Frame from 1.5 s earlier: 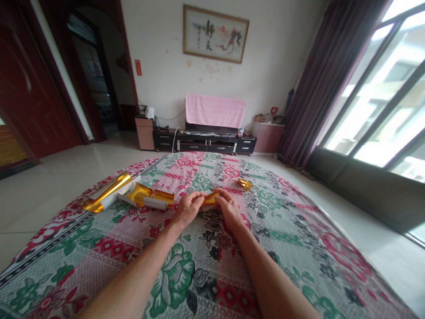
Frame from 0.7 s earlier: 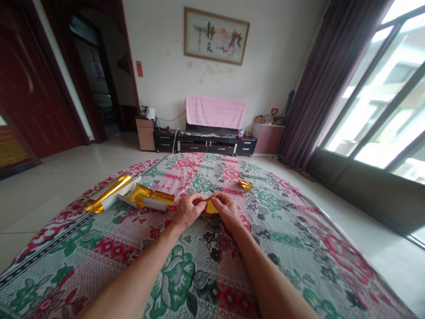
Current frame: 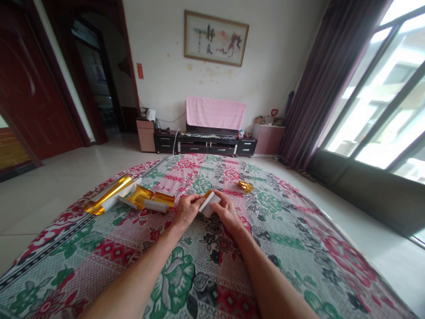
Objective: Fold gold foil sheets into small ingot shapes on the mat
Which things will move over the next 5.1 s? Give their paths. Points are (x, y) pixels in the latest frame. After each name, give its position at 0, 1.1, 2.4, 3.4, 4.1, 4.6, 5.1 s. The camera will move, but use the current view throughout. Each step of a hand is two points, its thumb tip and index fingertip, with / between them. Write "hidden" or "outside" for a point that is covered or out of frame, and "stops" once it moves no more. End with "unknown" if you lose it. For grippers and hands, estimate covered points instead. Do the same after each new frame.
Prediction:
left hand: (205, 199)/(206, 200) (207, 200)/(206, 200) (202, 197)/(200, 198) (198, 202)/(207, 198) (198, 209)/(210, 205) (198, 212)/(210, 206) (206, 202)/(208, 207)
right hand: (211, 203)/(210, 192) (213, 200)/(210, 200) (215, 208)/(209, 199) (219, 201)/(215, 199) (220, 215)/(210, 206) (220, 211)/(213, 208) (218, 203)/(213, 206)

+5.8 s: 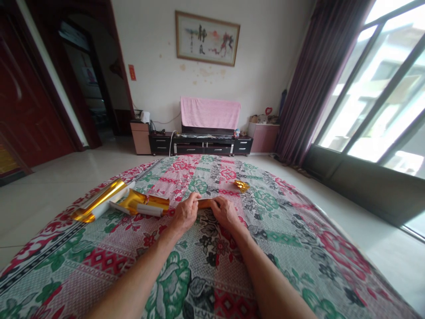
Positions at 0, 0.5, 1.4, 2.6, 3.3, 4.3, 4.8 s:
left hand: (196, 202)/(201, 197) (197, 207)/(202, 209) (198, 208)/(203, 210) (199, 207)/(202, 207) (200, 200)/(201, 191) (198, 199)/(199, 198) (201, 201)/(200, 198)
right hand: (213, 201)/(211, 209) (213, 204)/(210, 209) (213, 206)/(208, 203) (213, 204)/(211, 196) (210, 201)/(210, 190) (204, 199)/(202, 198) (203, 201)/(201, 201)

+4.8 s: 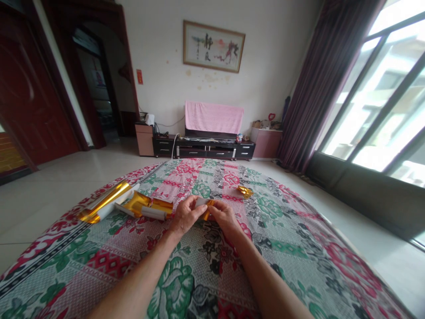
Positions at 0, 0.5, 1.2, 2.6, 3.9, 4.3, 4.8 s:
gold foil sheet with white backing: (205, 208) (205, 209) (207, 214) (206, 218) stops
left hand: (205, 206)/(204, 203) (205, 206)/(205, 202) (204, 213)/(208, 200) (202, 217)/(208, 216) (195, 223)/(203, 220) (195, 219)/(202, 219) (193, 220)/(204, 215)
right hand: (207, 206)/(205, 206) (209, 207)/(205, 203) (212, 209)/(210, 203) (210, 217)/(206, 216) stops

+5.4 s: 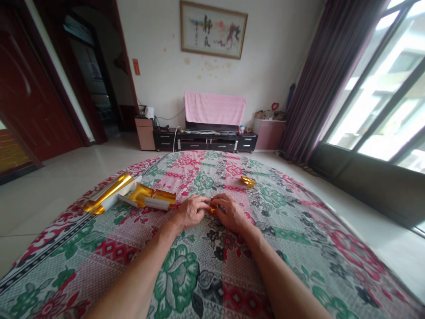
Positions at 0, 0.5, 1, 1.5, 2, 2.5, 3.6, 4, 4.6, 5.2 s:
left hand: (202, 209)/(212, 211) (205, 211)/(210, 213) (209, 211)/(211, 211) (212, 210)/(215, 209) (210, 211)/(214, 204) (209, 211)/(214, 205) (211, 210)/(215, 204) (210, 210)/(215, 205) (206, 209)/(215, 204) (205, 210)/(215, 204)
right hand: (219, 209)/(210, 207) (220, 213)/(212, 214) (219, 209)/(213, 211) (219, 210)/(210, 205) (217, 210)/(211, 203) (218, 210)/(211, 201) (217, 212)/(213, 215) (218, 209)/(216, 214) (214, 205)/(215, 211) (214, 206)/(215, 210)

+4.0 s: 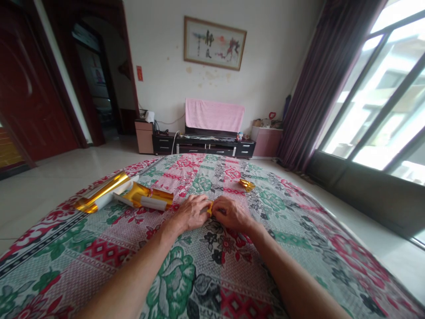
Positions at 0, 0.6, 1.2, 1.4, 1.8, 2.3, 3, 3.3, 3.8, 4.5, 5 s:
left hand: (209, 212)/(213, 207) (204, 211)/(213, 206) (203, 212)/(213, 206) (203, 211)/(213, 206) (202, 212)/(213, 204) (203, 212)/(213, 204) (202, 213)/(213, 206) (202, 212)/(213, 205) (210, 212)/(212, 206) (208, 212)/(213, 207) (202, 208)/(210, 198)
right hand: (216, 211)/(214, 216) (213, 207)/(213, 213) (213, 208)/(213, 212) (213, 208)/(213, 212) (213, 209)/(213, 211) (212, 209)/(211, 212) (211, 213)/(211, 214) (210, 214)/(211, 213) (213, 210)/(209, 212) (216, 202)/(213, 204) (219, 206)/(218, 207)

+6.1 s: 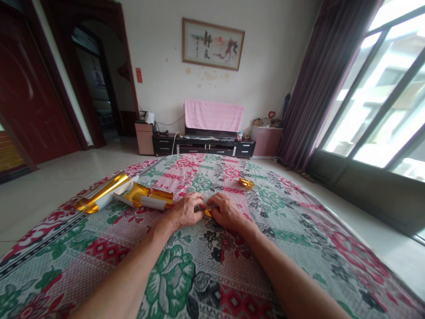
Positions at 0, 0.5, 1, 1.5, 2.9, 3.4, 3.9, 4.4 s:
gold foil sheet with white backing: (207, 211) (209, 211) (207, 197) (204, 199) (203, 198) (201, 197) (201, 197) (200, 193)
left hand: (203, 212)/(206, 211) (205, 211)/(207, 212) (203, 195)/(203, 199) (201, 190)/(199, 194) (200, 188)/(198, 191) (197, 188)/(194, 191) (196, 189)/(194, 192) (192, 190)/(192, 192)
right hand: (215, 210)/(208, 207) (215, 208)/(209, 207) (219, 194)/(211, 191) (215, 201)/(209, 196) (214, 204)/(212, 206) (213, 201)/(212, 206) (213, 197)/(212, 207) (216, 194)/(208, 203)

